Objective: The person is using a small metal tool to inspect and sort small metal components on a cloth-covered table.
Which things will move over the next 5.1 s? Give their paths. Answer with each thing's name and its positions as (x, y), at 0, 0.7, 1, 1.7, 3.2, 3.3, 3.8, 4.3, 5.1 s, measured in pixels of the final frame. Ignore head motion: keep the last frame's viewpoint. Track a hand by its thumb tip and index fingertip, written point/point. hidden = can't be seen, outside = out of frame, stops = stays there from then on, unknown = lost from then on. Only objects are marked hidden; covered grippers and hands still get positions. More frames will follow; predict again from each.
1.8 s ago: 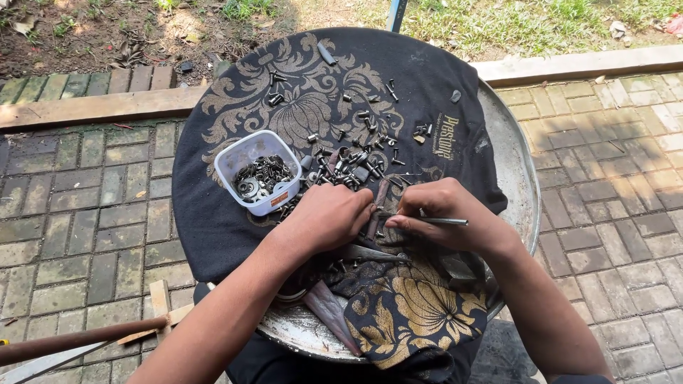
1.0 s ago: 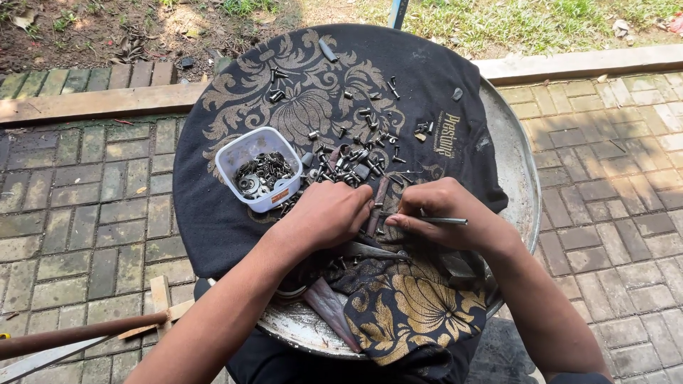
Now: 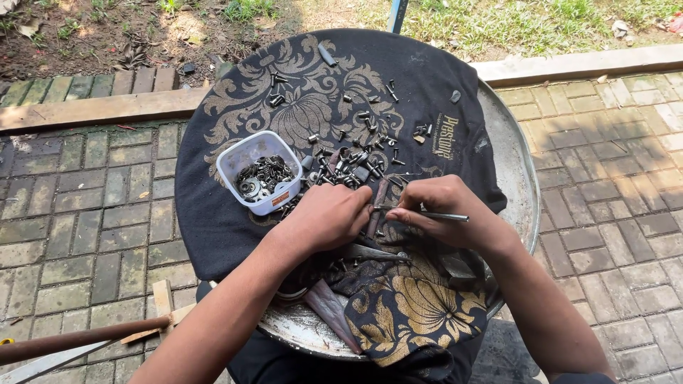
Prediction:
thin metal hand tool: (423, 213) (422, 213) (423, 216) (424, 217) (429, 216) (435, 210) (424, 220) (425, 215) (425, 236)
small metal screw: (376, 208) (376, 209) (375, 209) (375, 210) (375, 211) (376, 212) (375, 211) (374, 211) (385, 188)
left hand: (369, 206)/(355, 207) (366, 210)/(356, 206) (365, 210)/(356, 206) (362, 213)/(358, 207) (362, 216)/(359, 208) (362, 215)/(359, 207) (361, 216)/(359, 207) (360, 215)/(359, 207) (374, 193)/(365, 193)
right hand: (395, 213)/(413, 220) (397, 211)/(415, 220) (397, 215)/(414, 222) (393, 216)/(413, 223) (398, 212)/(413, 220) (403, 204)/(416, 215) (393, 220)/(413, 227) (395, 211)/(408, 219) (470, 182)/(485, 153)

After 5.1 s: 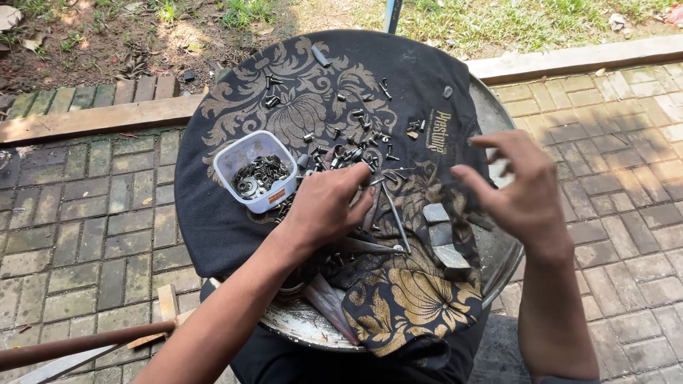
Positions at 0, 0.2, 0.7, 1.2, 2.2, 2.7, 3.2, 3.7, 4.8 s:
small metal screw: (377, 182) (408, 182) (446, 178) (451, 183) (460, 192) (463, 188) (461, 185) (459, 191) (465, 191)
black cloth with gold floral print: (336, 171) (333, 167) (331, 167) (331, 165) (328, 164) stops
left hand: (366, 188)/(357, 188) (393, 187)/(390, 180) (438, 183)/(434, 181) (446, 177)/(429, 186) (450, 187)/(448, 191) (459, 189)/(449, 195) (451, 176)/(444, 184) (456, 185)/(446, 195) (452, 185)/(450, 194)
right hand: (459, 173)/(472, 145) (469, 197)/(487, 195) (470, 182)/(453, 180) (450, 192)/(451, 184) (459, 197)/(457, 191) (468, 188)/(464, 187) (468, 189)/(464, 183) (460, 195)/(456, 188) (464, 187)/(463, 178)

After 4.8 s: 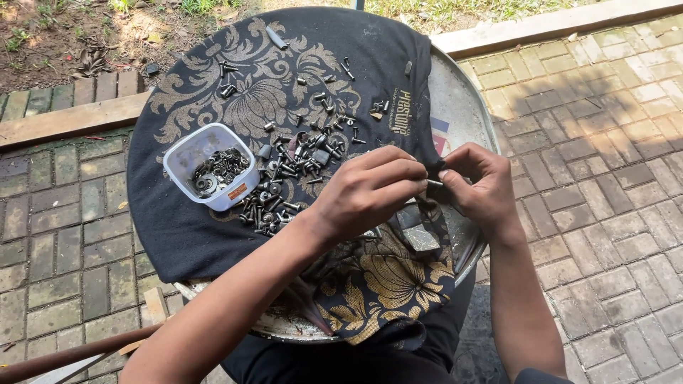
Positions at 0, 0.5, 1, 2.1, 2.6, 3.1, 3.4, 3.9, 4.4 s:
thin metal hand tool: (380, 230) (380, 230) (376, 217) (395, 128) (400, 146) (392, 145) (391, 146) (389, 146) (396, 146)
left hand: (419, 178)/(419, 187) (323, 160)/(320, 159) (319, 191)/(311, 190) (326, 156)/(327, 153) (318, 158)/(322, 158) (321, 157)/(327, 149) (312, 144)/(319, 144) (334, 157)/(328, 149) (344, 172)/(339, 168)
right hand: (441, 176)/(439, 167) (404, 177)/(410, 172) (368, 194)/(362, 194) (374, 119)/(371, 130) (380, 154)/(389, 154) (376, 152)/(383, 152) (376, 153)/(383, 154) (372, 155)/(380, 154) (377, 153)/(383, 154)

